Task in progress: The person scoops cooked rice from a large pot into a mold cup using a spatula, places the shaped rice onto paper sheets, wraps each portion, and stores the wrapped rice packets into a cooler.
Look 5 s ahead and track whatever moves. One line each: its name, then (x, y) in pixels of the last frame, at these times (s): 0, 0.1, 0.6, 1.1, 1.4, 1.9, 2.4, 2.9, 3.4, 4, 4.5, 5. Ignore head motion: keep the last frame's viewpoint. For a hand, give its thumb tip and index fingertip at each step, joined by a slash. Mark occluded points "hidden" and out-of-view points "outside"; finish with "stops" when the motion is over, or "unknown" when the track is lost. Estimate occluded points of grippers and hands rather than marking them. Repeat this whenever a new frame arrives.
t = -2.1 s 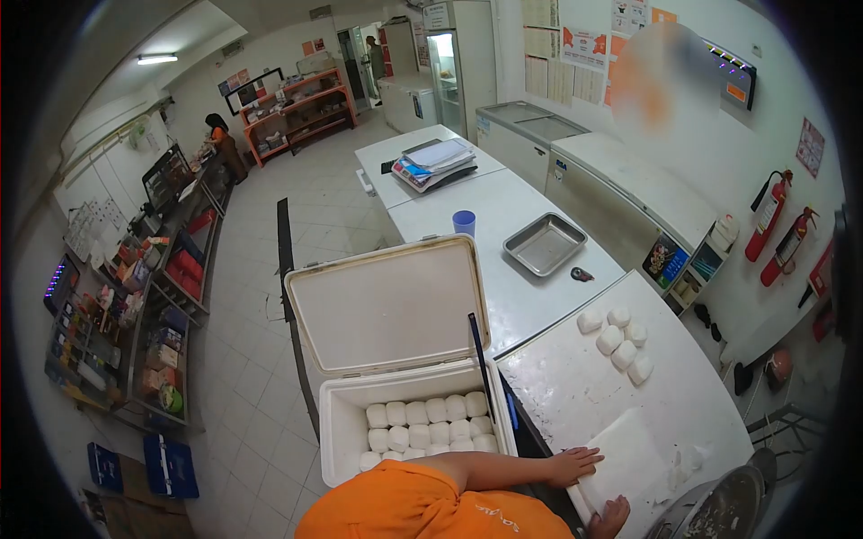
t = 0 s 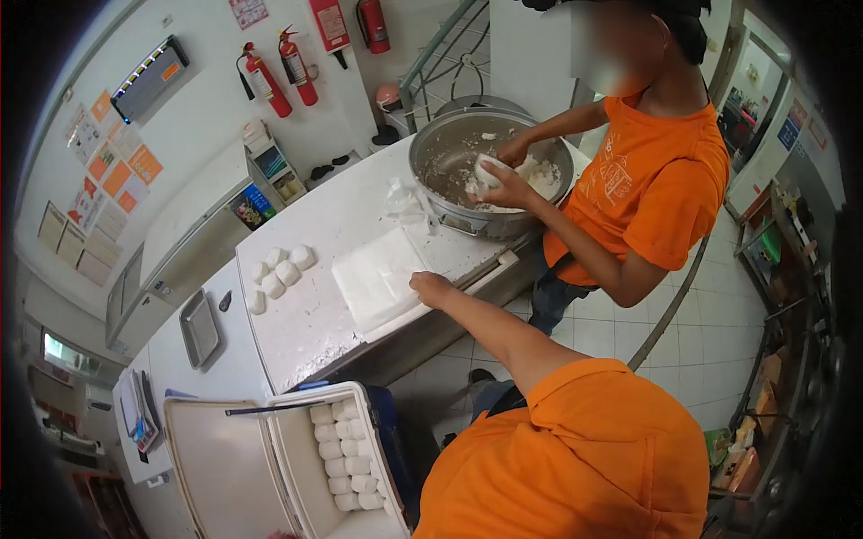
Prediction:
white mold cup: (488, 171) (488, 171) (488, 168) (488, 166) (494, 183) (500, 201) (451, 153) (476, 159) (477, 171) (459, 162) (474, 161) (451, 161)
green rice spatula: hidden hidden (529, 182) (529, 182) (527, 185) (515, 187) (499, 151) (508, 160) (506, 216) (506, 200) (479, 134) (476, 196)
left hand: (273, 537)/(270, 535) (299, 484)/(287, 482) (405, 313)/(396, 303) (399, 244)/(391, 237) (497, 188)/(494, 184) (495, 183)/(493, 178) (434, 149)/(430, 143) (489, 158)/(462, 147) (493, 166)/(472, 155) (473, 159)/(455, 152) (455, 156)/(468, 147) (450, 152)/(436, 153)
right hand: (419, 292)/(416, 290) (419, 293)/(417, 291) (424, 293)/(419, 286) (479, 171)/(474, 160) (525, 156)/(527, 159) (534, 162)/(531, 161) (512, 145)/(515, 146) (526, 151)/(529, 153) (518, 196)/(524, 194) (515, 175)/(516, 183) (511, 128)/(510, 128) (493, 178)/(493, 179)

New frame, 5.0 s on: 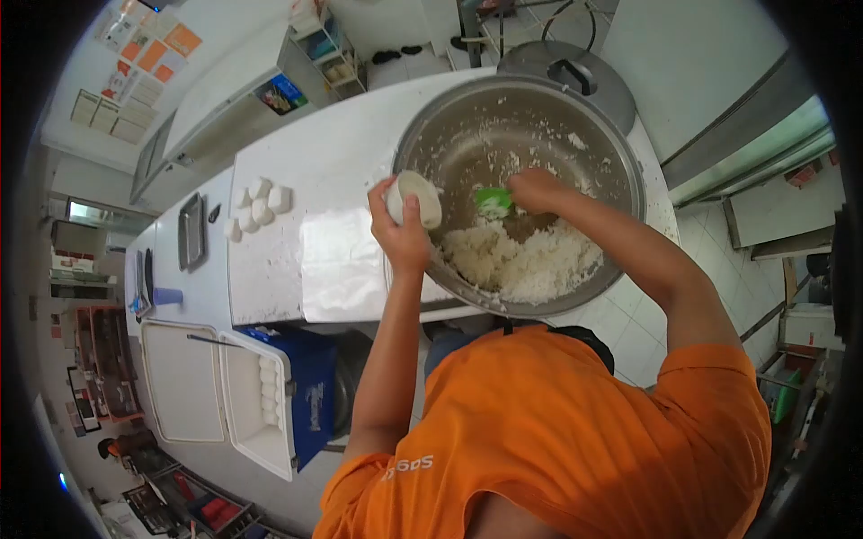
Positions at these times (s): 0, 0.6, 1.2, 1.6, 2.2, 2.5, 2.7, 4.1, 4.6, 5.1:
white mold cup: (414, 201) (442, 212) (472, 195) (449, 206) (308, 256) (451, 246) (444, 238) (435, 235) (449, 225) (468, 236)
green rice spatula: (494, 201) (514, 206) (548, 165) (473, 198) (502, 190) hidden hidden (465, 206) (478, 256) (548, 219)
molded rice portion: hidden hidden (474, 197) (405, 229) (342, 260) stops
left hand: (412, 192)/(395, 179) (432, 185)/(438, 184) (440, 180)/(457, 172) (436, 198)/(441, 181) (321, 250)/(311, 241) (467, 253)/(447, 230) (464, 243)/(442, 223) (448, 232)/(426, 216) (465, 221)/(440, 210) (448, 207)/(458, 207)
right hand: (519, 198)/(521, 196) (543, 221)/(531, 213) (565, 202)/(559, 190) (499, 215)/(512, 225) (530, 198)/(540, 207) (500, 253)/(507, 252) (504, 252)/(513, 256) (495, 203)/(489, 201) (485, 239)/(492, 239) (564, 215)/(576, 213)

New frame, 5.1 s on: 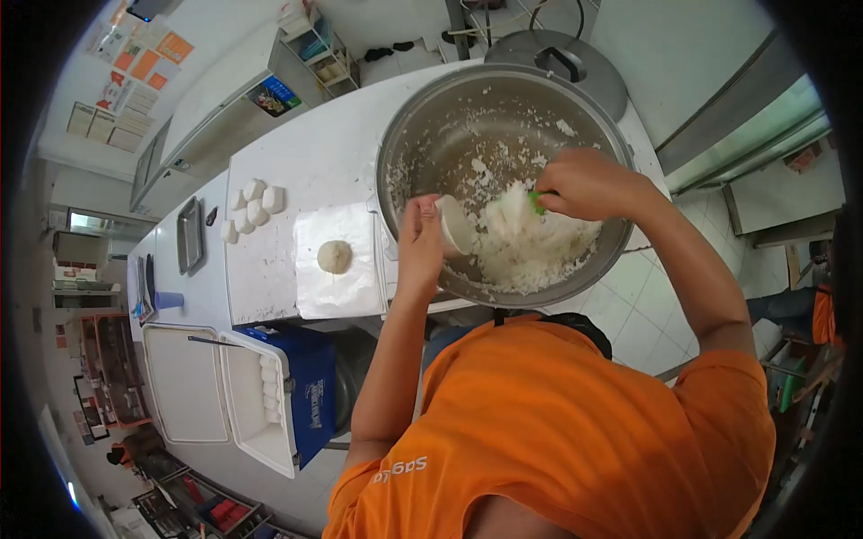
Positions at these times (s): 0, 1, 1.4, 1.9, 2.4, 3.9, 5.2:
white mold cup: (450, 226) (464, 192) (398, 215) (402, 209) (482, 219) (296, 268) (263, 282)
green rice spatula: (527, 205) (470, 192) (448, 208) (546, 255) (487, 211) (515, 221) (513, 219)
molded rice portion: hidden hidden hidden hidden hidden (292, 264) (262, 281)
left hand: (427, 198)/(440, 198) (429, 177)/(447, 169) (407, 213)/(377, 199) (428, 202)/(395, 189) (457, 181)/(482, 183) (294, 290)/(278, 258) (341, 294)/(317, 263)
right hand: (547, 201)/(560, 199) (506, 210)/(513, 213) (474, 199)/(474, 198) (562, 251)/(558, 250) (528, 259)/(515, 228) (393, 274)/(387, 248) (361, 227)/(377, 250)

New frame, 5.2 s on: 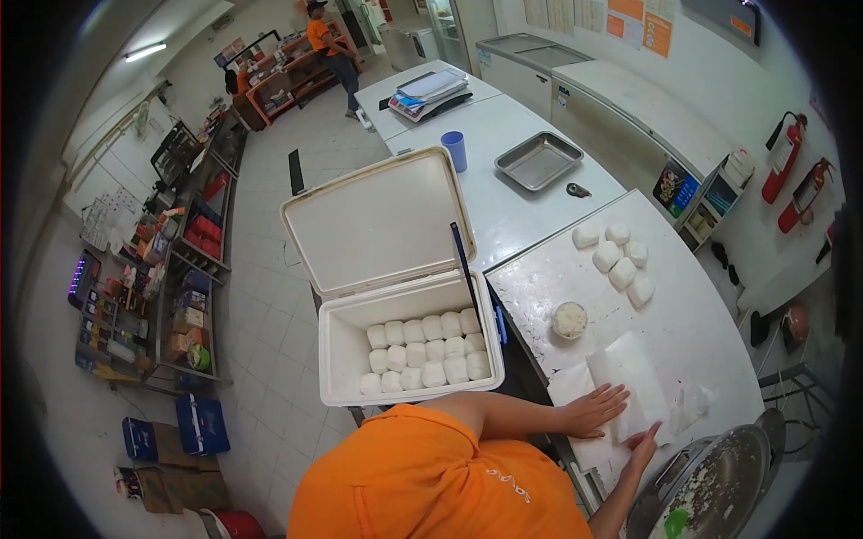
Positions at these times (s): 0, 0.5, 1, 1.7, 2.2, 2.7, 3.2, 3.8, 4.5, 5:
white mold cup: (569, 321) (569, 321) (569, 321) (569, 321) (569, 321) (569, 321) (569, 321) (569, 332) (664, 406) (688, 506)
green rice spatula: (677, 521) (677, 521) (677, 521) (677, 521) (677, 521) (677, 521) (677, 521) (677, 521) (680, 529) outside
molded rice portion: hidden hidden hidden (627, 402) (630, 399) (542, 376) (409, 376) hidden hidden hidden
white paper sheet: (626, 391) (624, 393) (620, 381) (613, 396) (621, 399) (548, 384) (410, 380) hidden hidden hidden
molded rice portion: (570, 318) (570, 318) (570, 318) (570, 318) (570, 318) (570, 318) (570, 318) (569, 331) (621, 387) (658, 431)
left hand: (599, 435)/(626, 404) (606, 434)/(634, 403) (613, 433)/(633, 406) (601, 390)/(614, 385) (626, 389)/(628, 388) (554, 385)/(545, 355) (418, 377)/(406, 370) (540, 320)/(545, 332) (683, 418)/(683, 396) (688, 529)/(711, 512)
right hand: (655, 419)/(635, 438) (657, 407)/(684, 403) (630, 403)/(636, 397) (623, 428)/(629, 423) (634, 405)/(631, 411) (547, 398)/(554, 369) (578, 350)/(592, 327) (557, 344)/(607, 319) outside/(692, 534) outside

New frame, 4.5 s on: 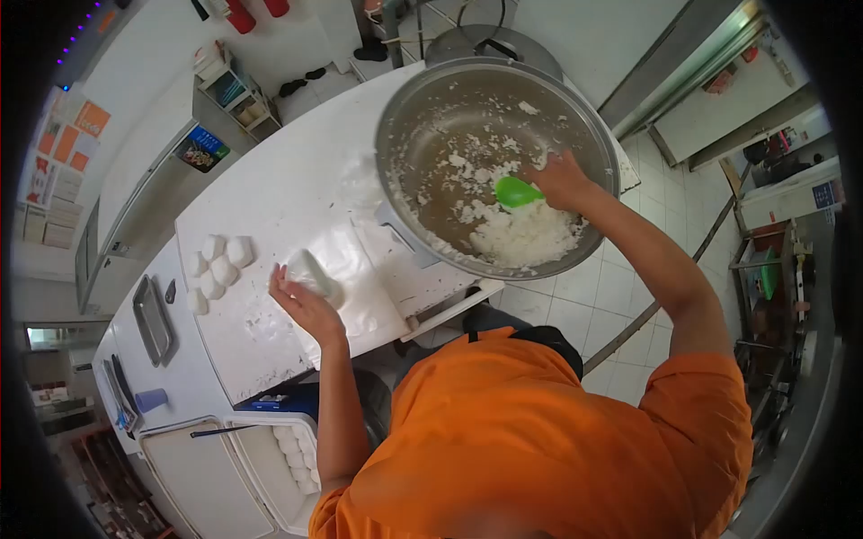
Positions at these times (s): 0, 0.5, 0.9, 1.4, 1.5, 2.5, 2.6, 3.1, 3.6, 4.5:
white mold cup: (307, 274) (460, 211) (461, 208) (456, 208) (460, 209) (450, 219) (442, 219) (433, 223) (438, 222) (407, 218)
green rice spatula: (518, 193) (552, 189) (576, 187) (572, 176) (557, 172) (447, 154) (447, 148) (449, 180) (445, 194) (456, 190)
molded rice portion: (295, 319) (323, 295) stops
left hand: (296, 276)/(285, 264) (491, 215)/(468, 184) (490, 207)/(460, 181) (487, 206)/(456, 179) (490, 205)/(458, 179) (487, 213)/(447, 189) (480, 210)/(436, 187) (468, 220)/(416, 204) (474, 216)/(420, 199) (422, 226)/(378, 208)
right hand: (549, 185)/(531, 172) (579, 167)/(574, 166) (579, 177)/(581, 174) (580, 170)/(589, 170) (565, 209)/(574, 211) (467, 156)/(461, 158) (473, 150)/(463, 149) (480, 198)/(474, 196) (470, 229)/(463, 215) (491, 195)/(479, 188)

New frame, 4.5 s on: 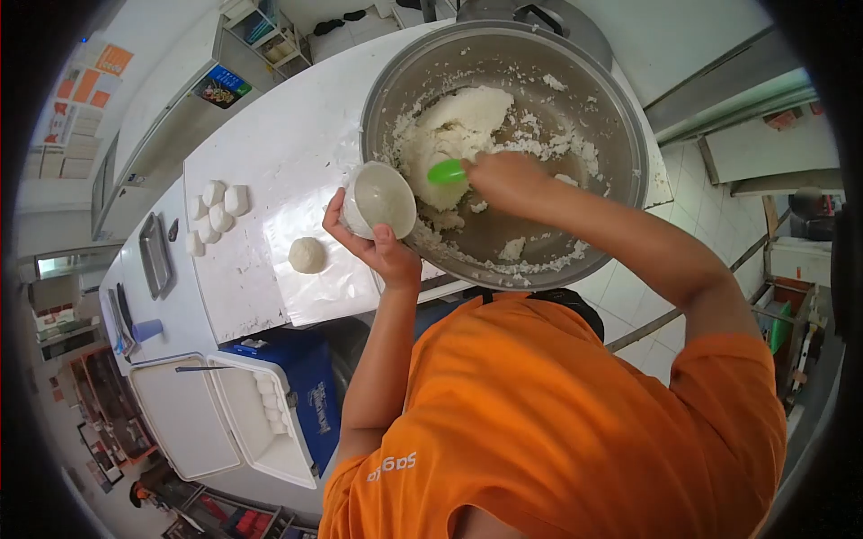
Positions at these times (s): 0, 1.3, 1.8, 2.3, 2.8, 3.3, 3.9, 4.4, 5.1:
white mold cup: (379, 202) (389, 194) (395, 188) (453, 161) (462, 170) (434, 164) (249, 295) (245, 281) (247, 282)
green rice spatula: (448, 172) (444, 195) (466, 202) (475, 133) (471, 158) (435, 158) (501, 188) stops
white paper sheet: (320, 259) (320, 259) (320, 259) (320, 259) (320, 259) (320, 259) (320, 259) (317, 257) (307, 246)
left hand: (373, 227)/(342, 192) (400, 209)/(355, 185) (407, 207)/(364, 177) (412, 156)/(431, 148) (426, 145)/(455, 139) (406, 154)/(421, 140) (249, 313)/(230, 293) (249, 292)/(214, 309) (320, 290)/(286, 262)
right hand: (487, 184)/(477, 174) (468, 221)/(466, 215) (475, 210)/(481, 208) (502, 192)/(493, 151) (536, 195)/(515, 156) (481, 218)/(457, 187) (359, 298)/(352, 283) (350, 260)/(351, 256) (332, 204)/(350, 200)

